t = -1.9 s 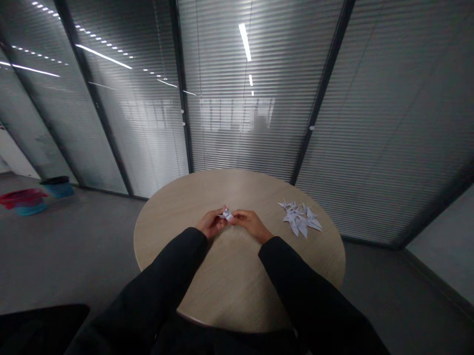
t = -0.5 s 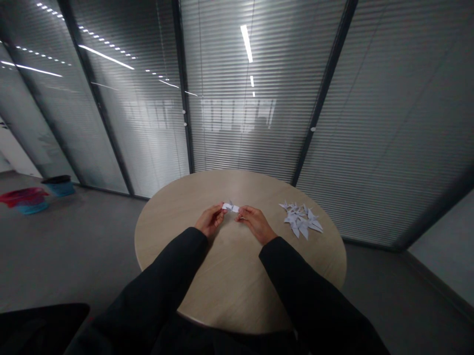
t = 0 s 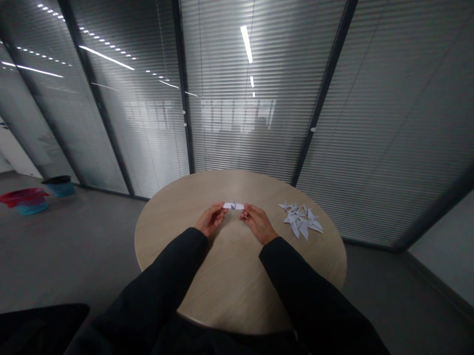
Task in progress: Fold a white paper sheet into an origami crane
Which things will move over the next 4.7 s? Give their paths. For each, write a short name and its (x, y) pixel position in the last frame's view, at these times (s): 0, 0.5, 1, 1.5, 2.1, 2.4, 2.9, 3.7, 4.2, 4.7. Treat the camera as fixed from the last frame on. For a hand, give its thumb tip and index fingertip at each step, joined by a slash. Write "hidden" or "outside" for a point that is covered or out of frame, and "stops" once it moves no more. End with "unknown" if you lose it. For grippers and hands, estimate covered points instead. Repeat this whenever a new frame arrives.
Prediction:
white origami paper crane: (233, 206) (235, 205) (236, 205) (238, 205) (236, 216) (235, 217) (232, 215) (234, 218) stops
left hand: (221, 207)/(222, 204) (222, 207)/(221, 203) (222, 207)/(222, 201) (224, 206)/(227, 203) (236, 212)/(237, 211) (234, 213)/(234, 213) (233, 212)/(232, 213) (235, 214)/(234, 215) (237, 216)/(234, 221) (237, 216)/(233, 221)
right hand: (245, 206)/(245, 212) (247, 203)/(248, 210) (248, 203)/(249, 210) (249, 201)/(251, 209) (241, 208)/(244, 213) (243, 207)/(241, 210) (237, 212)/(234, 208) (237, 214)/(238, 212) stops

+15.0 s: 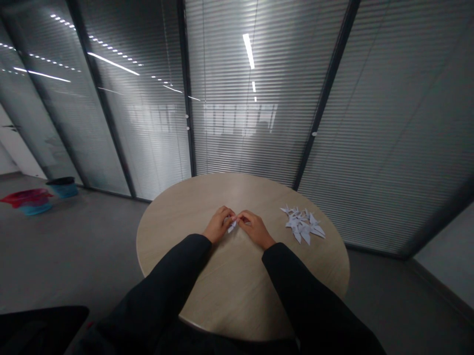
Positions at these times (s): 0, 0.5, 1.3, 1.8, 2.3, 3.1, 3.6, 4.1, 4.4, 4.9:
white origami paper crane: (233, 226) (232, 226) (231, 224) (232, 227) (233, 227) (231, 225) (236, 215) (235, 219) (235, 217) (231, 222)
left hand: (235, 217)/(234, 221) (235, 217)/(234, 220) (234, 216)/(234, 218) (235, 217)/(235, 218) (235, 217)/(234, 218) (234, 216)/(234, 220) (237, 218)/(231, 209) (237, 223)/(234, 217) (234, 221)/(231, 216) (231, 218)/(229, 214)
right hand: (237, 220)/(237, 223) (236, 220)/(236, 224) (236, 220)/(236, 222) (234, 222)/(236, 222) (236, 221)/(236, 223) (236, 219)/(235, 222) (241, 214)/(241, 217) (238, 214)/(240, 211) (236, 217)/(238, 220) (232, 223)/(234, 225)

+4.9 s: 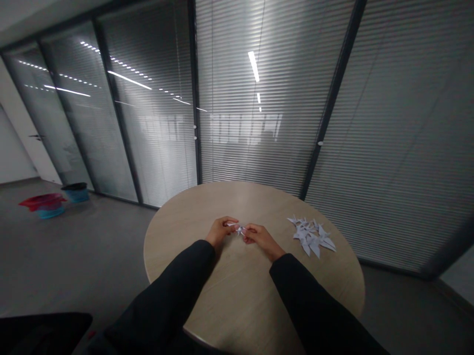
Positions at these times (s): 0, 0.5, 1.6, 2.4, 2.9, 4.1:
white origami paper crane: (240, 231) (239, 225) (244, 220) (244, 219) (244, 225) (266, 215)
left hand: (240, 227)/(238, 223) (235, 222)/(234, 221) (232, 218)/(232, 218) (229, 217)/(230, 216) (231, 214)/(241, 219) (235, 222)/(239, 224)
right hand: (241, 231)/(243, 234) (245, 225)/(245, 230) (255, 220)/(255, 227) (256, 219)/(254, 225) (255, 221)/(255, 227) (273, 215)/(273, 219)

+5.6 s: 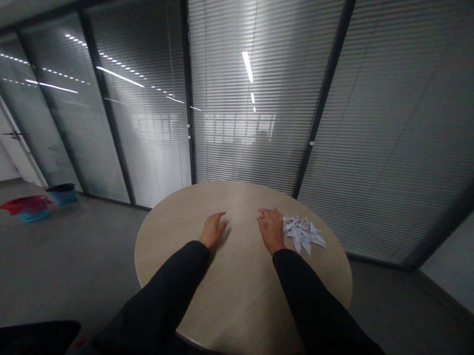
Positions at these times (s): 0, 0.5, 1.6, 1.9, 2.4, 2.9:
left hand: (227, 222)/(226, 214) (233, 235)/(229, 223) unknown
right hand: (261, 217)/(257, 211) (233, 233)/(236, 219) (233, 237)/(234, 226) unknown

